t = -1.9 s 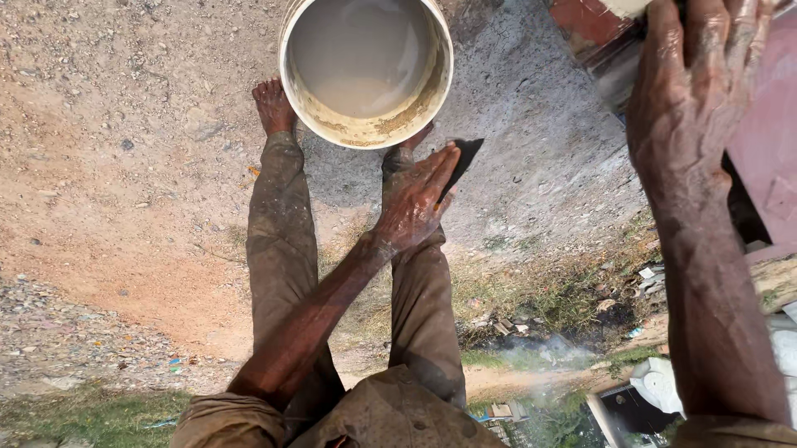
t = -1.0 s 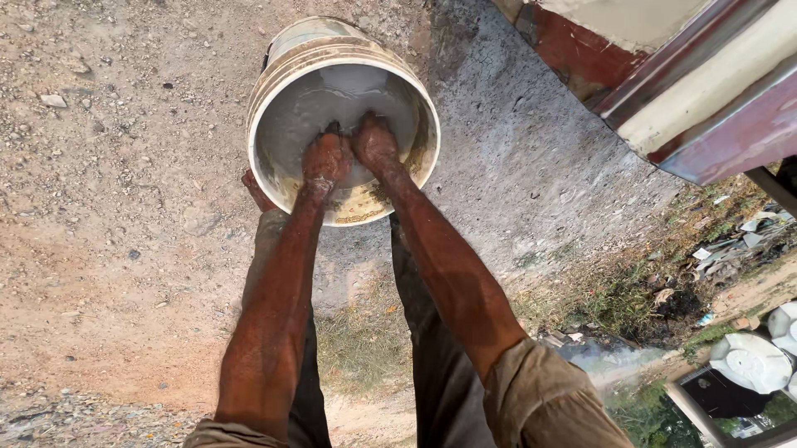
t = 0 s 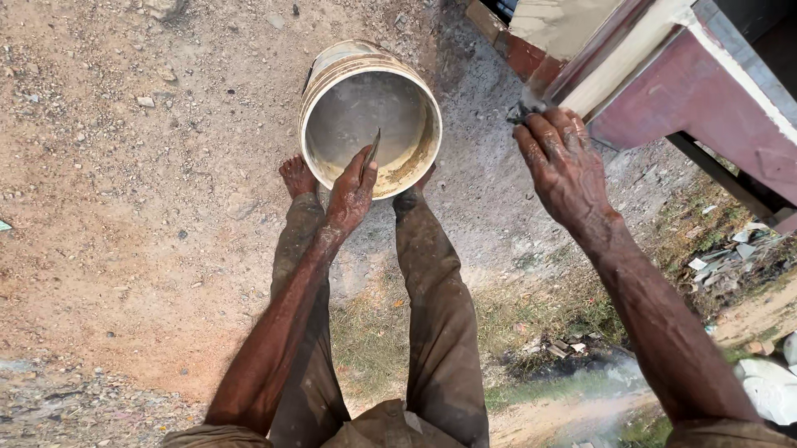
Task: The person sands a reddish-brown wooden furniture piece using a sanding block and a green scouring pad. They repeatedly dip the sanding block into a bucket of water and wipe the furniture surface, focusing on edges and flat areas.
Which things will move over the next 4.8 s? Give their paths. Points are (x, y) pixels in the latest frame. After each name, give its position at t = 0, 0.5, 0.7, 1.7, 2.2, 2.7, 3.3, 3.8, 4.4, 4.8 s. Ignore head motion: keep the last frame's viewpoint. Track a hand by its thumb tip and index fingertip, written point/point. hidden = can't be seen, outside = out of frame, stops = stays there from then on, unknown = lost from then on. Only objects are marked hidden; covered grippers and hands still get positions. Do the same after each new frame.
black sandpaper piece: (374, 148) (536, 95) (530, 87) (509, 105) (510, 42) (511, 28) (489, 49) (537, 73) (497, 45) (536, 91)
dark green scouring pad: (521, 115) (603, 179) (591, 167) (570, 163) (534, 144) (531, 123) (542, 127) (532, 139) (574, 102) (599, 69)
left hand: (382, 167)/(375, 148) (518, 140)/(512, 88) (546, 153)/(544, 84) (494, 158)/(520, 111) (527, 106)/(529, 70) (514, 74)/(497, 35) (509, 113)/(494, 60) (513, 108)/(505, 63) (506, 97)/(501, 61) (517, 118)/(508, 78)
right hand: (541, 149)/(523, 128) (604, 170)/(605, 164) (598, 162)/(600, 158) (587, 135)/(581, 128) (518, 130)/(533, 154) (521, 109)/(528, 135) (549, 96)/(544, 121) (518, 112)/(521, 126) (583, 85)/(575, 87) (630, 55)/(614, 52)

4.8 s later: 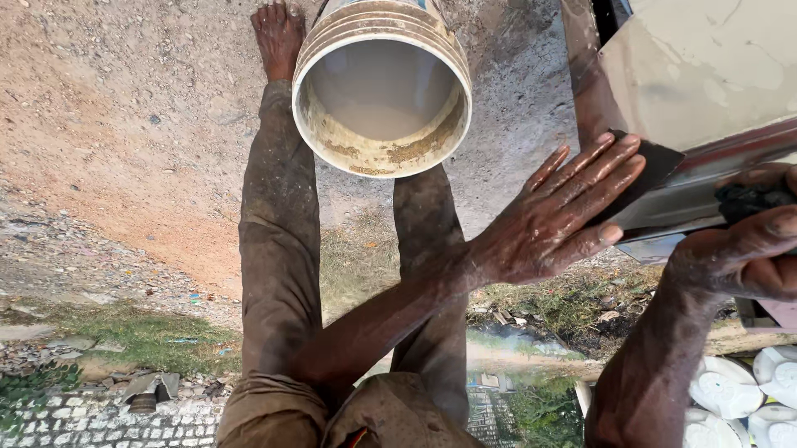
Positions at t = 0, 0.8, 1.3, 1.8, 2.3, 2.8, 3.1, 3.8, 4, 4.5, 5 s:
black sandpaper piece: (646, 167) (622, 67) (633, 171) (643, 106) (610, 86) (623, 140) (609, 134) (608, 131) (614, 110) (620, 107) (620, 97)
dark green scouring pad: (751, 202) (755, 212) (760, 215) (756, 208) (731, 209) (744, 210) (743, 217) (745, 238) (733, 223) (735, 215) (748, 220)
left hand: (605, 188)/(619, 131) (624, 163)/(633, 100) (617, 245)/(631, 172) (617, 173)/(631, 117) (609, 148)/(610, 93) (599, 164)/(605, 110) (590, 154)/(599, 105) (583, 165)/(591, 118) (591, 179)/(606, 132) (601, 167)/(601, 106) (577, 131)/(620, 132)
right hand: outside/(782, 183) (786, 226)/(789, 190) (789, 200)/(781, 174) (787, 203)/(794, 177) (747, 192)/(750, 177) (755, 185)/(752, 169) (747, 196)/(748, 176) (756, 201)/(757, 184) (743, 192)/(742, 182) (731, 201)/(732, 184) (737, 195)/(751, 171)

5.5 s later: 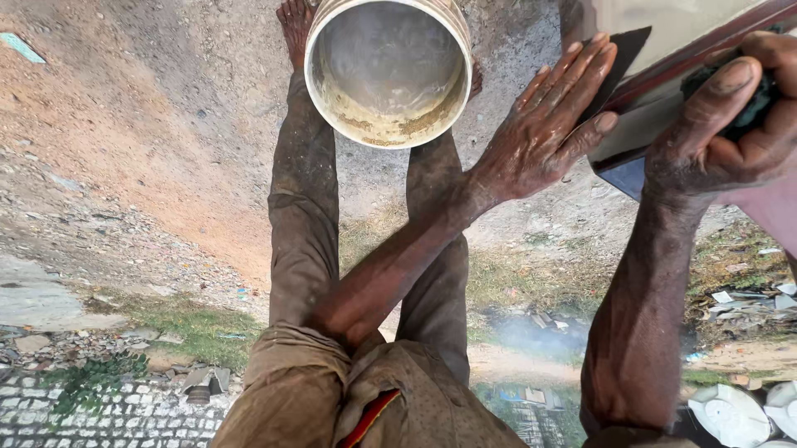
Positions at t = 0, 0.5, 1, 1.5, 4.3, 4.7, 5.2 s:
black sandpaper piece: (619, 60) (607, 95) (611, 86) outside (536, 31) outside outside
dark green scouring pad: (735, 97) (719, 99) (731, 89) (744, 87) (719, 179) (722, 170) (727, 152)
left hand: (604, 138)/(602, 68) (598, 161)/(595, 89) (584, 126)/(587, 69) (590, 30)/outside (521, 40)/(527, 26) (527, 26)/outside (550, 25)/outside
right hand: (733, 86)/(743, 62) (732, 60)/(740, 31) (746, 65)/(748, 39) (756, 76)/(739, 61) (728, 189)/(720, 178) (702, 200)/(709, 160) (702, 177)/(720, 146)

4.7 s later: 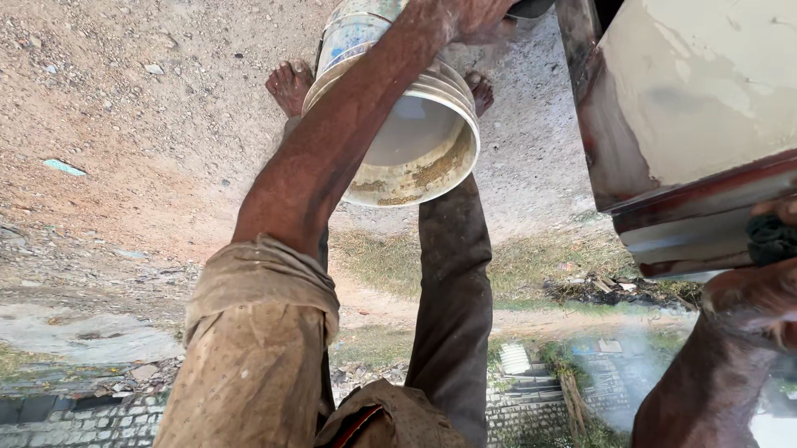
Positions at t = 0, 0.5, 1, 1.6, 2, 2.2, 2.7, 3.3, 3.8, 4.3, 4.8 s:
black sandpaper piece: (530, 7) (560, 12) (487, 128) (447, 141) (419, 149) (597, 165) (643, 147) (661, 88) (592, 56) (495, 94) (310, 146)
dark green scouring pad: (772, 239) (777, 222) (725, 269) (390, 103) (457, 259) (540, 373) (574, 354) (589, 323) (588, 334) (564, 140) (541, 177)
left hand: (522, 52)/(561, 6) (548, 51)/outside (491, 128)/(509, 77) (378, 122)/(379, 113) (420, 167)/(416, 125) (547, 221)/(543, 166) (627, 249)/(612, 173) (612, 217)/(612, 151) (607, 121)/(606, 53) (489, 136)/(491, 91) (310, 180)/(320, 145)
right hand: (746, 280)/(756, 221) (744, 256)/(769, 208) (691, 257)/(729, 222) (384, 111)/(392, 103) (449, 216)/(443, 218) (548, 346)/(528, 326) (603, 353)/(581, 325) (604, 314)/(593, 297) (633, 321)/(620, 302) (547, 187)/(562, 143) (520, 8)/outside

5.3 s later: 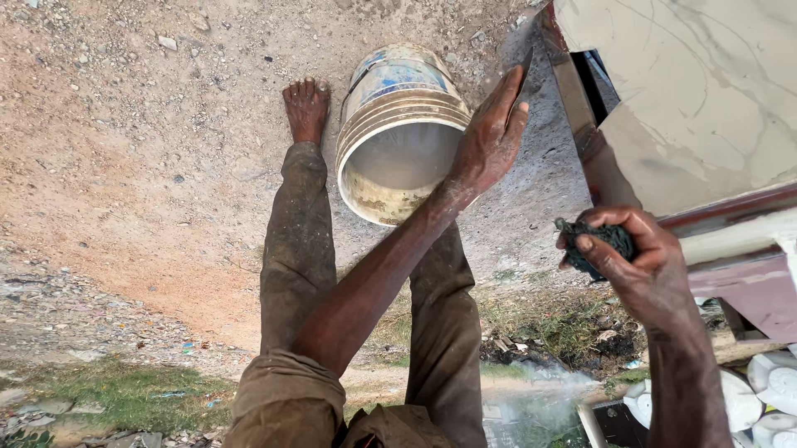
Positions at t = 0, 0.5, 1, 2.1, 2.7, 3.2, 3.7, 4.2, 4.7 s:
black sandpaper piece: (523, 75) (575, 47) (568, 16) outside (581, 18) (620, 96) (554, 32) (560, 42) (545, 31)
dark green scouring pad: (598, 245) (616, 257) (619, 260) (592, 291) (597, 291) (574, 300) (554, 307) (578, 298) (582, 315)
left hand: (520, 123)/(511, 82) (592, 78)/(602, 49) (576, 59)/(590, 24) (579, 11)/outside (602, 41)/(615, 9) (663, 97)/(648, 76) (589, 42)/(587, 25) (551, 49)/(542, 26) (552, 55)/(548, 41)
right hand: (580, 228)/(583, 217) (617, 258)/(637, 253) (627, 267)/(645, 262) (596, 301)/(604, 287) (568, 283)/(579, 269) (508, 250)/(517, 234) (560, 284)/(568, 267) (592, 322)/(595, 302) (596, 324)/(599, 302)

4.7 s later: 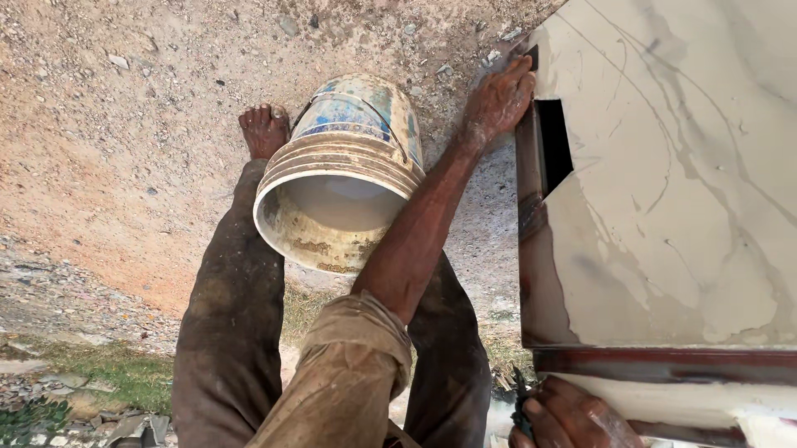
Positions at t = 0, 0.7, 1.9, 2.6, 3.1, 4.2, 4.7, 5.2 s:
black sandpaper piece: (532, 59) (542, 58) (547, 34) (541, 79) (540, 46) (539, 28) (542, 72) (543, 42)
dark green scouring pad: (519, 404) (516, 414) (530, 421) (531, 409) (532, 423) (524, 426) (526, 417) (526, 425)
left hand: (538, 87)/(536, 70) (543, 75)/(543, 55) (548, 63)/(545, 41) (539, 107)/(531, 85) (554, 62)/(548, 38) (543, 70)/(539, 67) (543, 97)/(540, 81) (544, 72)/(542, 67)
right hand: (535, 417)/(540, 393) (537, 432)/(530, 408) (598, 408)/(564, 390) (543, 415)/(556, 398) (552, 411)/(533, 408) (576, 406)/(575, 388) (544, 426)/(547, 403) (526, 432)/(540, 415)

